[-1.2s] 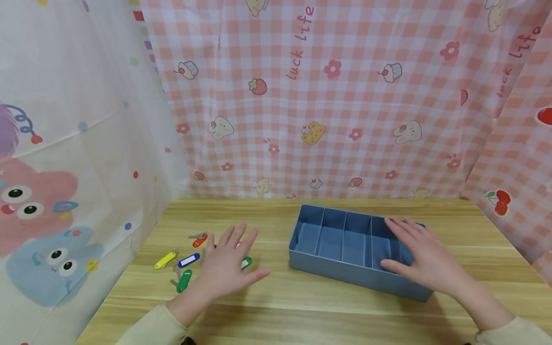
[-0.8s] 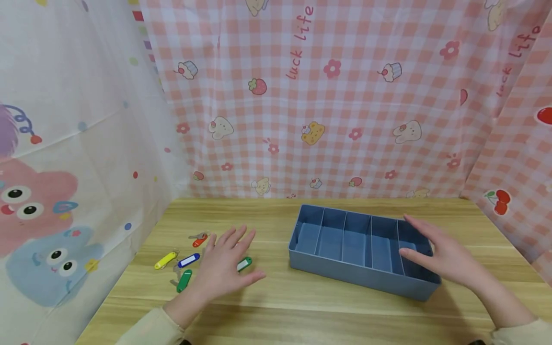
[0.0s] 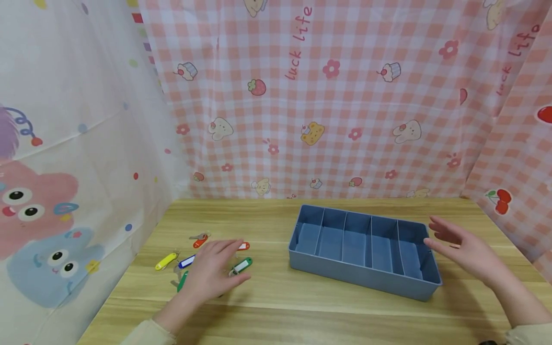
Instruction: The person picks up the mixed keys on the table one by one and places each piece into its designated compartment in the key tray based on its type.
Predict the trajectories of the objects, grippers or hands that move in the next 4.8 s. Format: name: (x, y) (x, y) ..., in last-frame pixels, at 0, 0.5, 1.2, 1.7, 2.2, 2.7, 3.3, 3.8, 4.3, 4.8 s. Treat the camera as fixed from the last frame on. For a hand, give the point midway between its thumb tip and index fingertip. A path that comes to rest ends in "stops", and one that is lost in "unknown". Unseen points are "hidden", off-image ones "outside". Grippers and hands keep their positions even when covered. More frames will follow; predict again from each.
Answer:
blue divided key tray: (361, 251) (361, 251) (361, 251) (362, 251) (354, 252) (345, 253) (333, 255) (325, 257) stops
left hand: (247, 254) (237, 256) (224, 255) (211, 251) (198, 248) (182, 245) (175, 241) (175, 237) (177, 237) (181, 241)
right hand: (419, 226) (428, 228) (423, 235) (420, 237) (411, 235) (399, 236) (387, 235) (380, 235) stops

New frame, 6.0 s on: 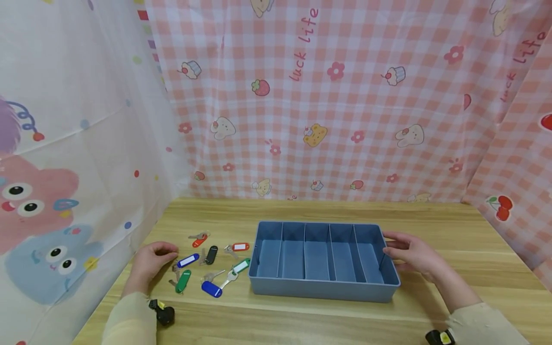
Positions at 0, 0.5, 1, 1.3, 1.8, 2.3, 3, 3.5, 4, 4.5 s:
key with yellow tag: hidden hidden (191, 240) (203, 239) (216, 239) (235, 237) (262, 242) (287, 244) (318, 253) (343, 256)
left hand: (181, 249) (186, 243) (192, 228) (201, 224) (217, 224) (236, 223) (264, 224) (289, 227) (320, 237) (345, 240)

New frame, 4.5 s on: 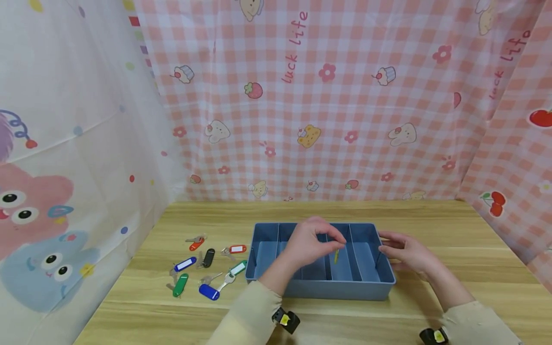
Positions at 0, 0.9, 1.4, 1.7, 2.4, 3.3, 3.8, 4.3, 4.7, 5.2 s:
key with yellow tag: (337, 255) (357, 252) (365, 251) (367, 251) (366, 265) stops
left hand: (340, 239) (362, 235) (368, 235) (369, 234) (375, 232) (367, 242) (351, 243) (331, 240) (313, 237) (293, 232)

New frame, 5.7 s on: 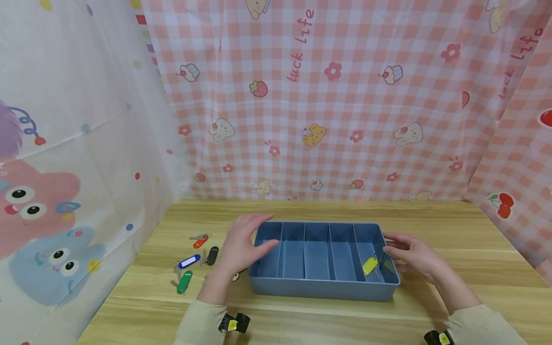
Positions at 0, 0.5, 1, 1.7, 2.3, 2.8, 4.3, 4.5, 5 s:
left hand: (275, 226) (257, 224) (240, 224) (233, 230) (232, 237) (231, 240) (235, 247) stops

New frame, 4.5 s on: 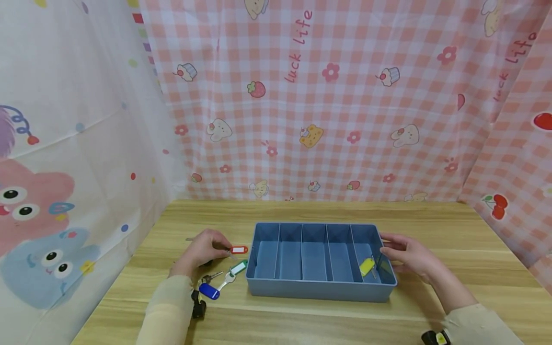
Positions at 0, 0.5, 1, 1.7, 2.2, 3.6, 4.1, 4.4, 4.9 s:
key with red tag and white label: (239, 249) (238, 250) (238, 248) (237, 245) (234, 244) (254, 230) (266, 232) (274, 234) (292, 239)
left hand: (232, 247) (230, 245) (230, 242) (232, 234) (233, 232) (252, 218) (265, 219) (273, 222) (290, 226)

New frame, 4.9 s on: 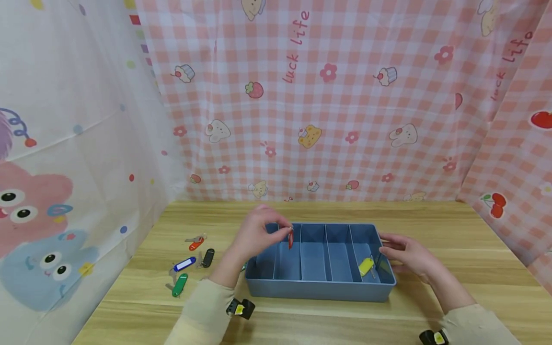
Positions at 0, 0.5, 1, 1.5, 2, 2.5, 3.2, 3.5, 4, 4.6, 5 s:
key with red tag and white label: (291, 240) (305, 243) (321, 246) (331, 247) (335, 241) (337, 235) (339, 251) stops
left hand: (289, 227) (304, 229) (319, 234) (330, 235) (335, 228) (336, 221) (338, 216) (339, 218) (342, 220) (338, 224) (334, 229)

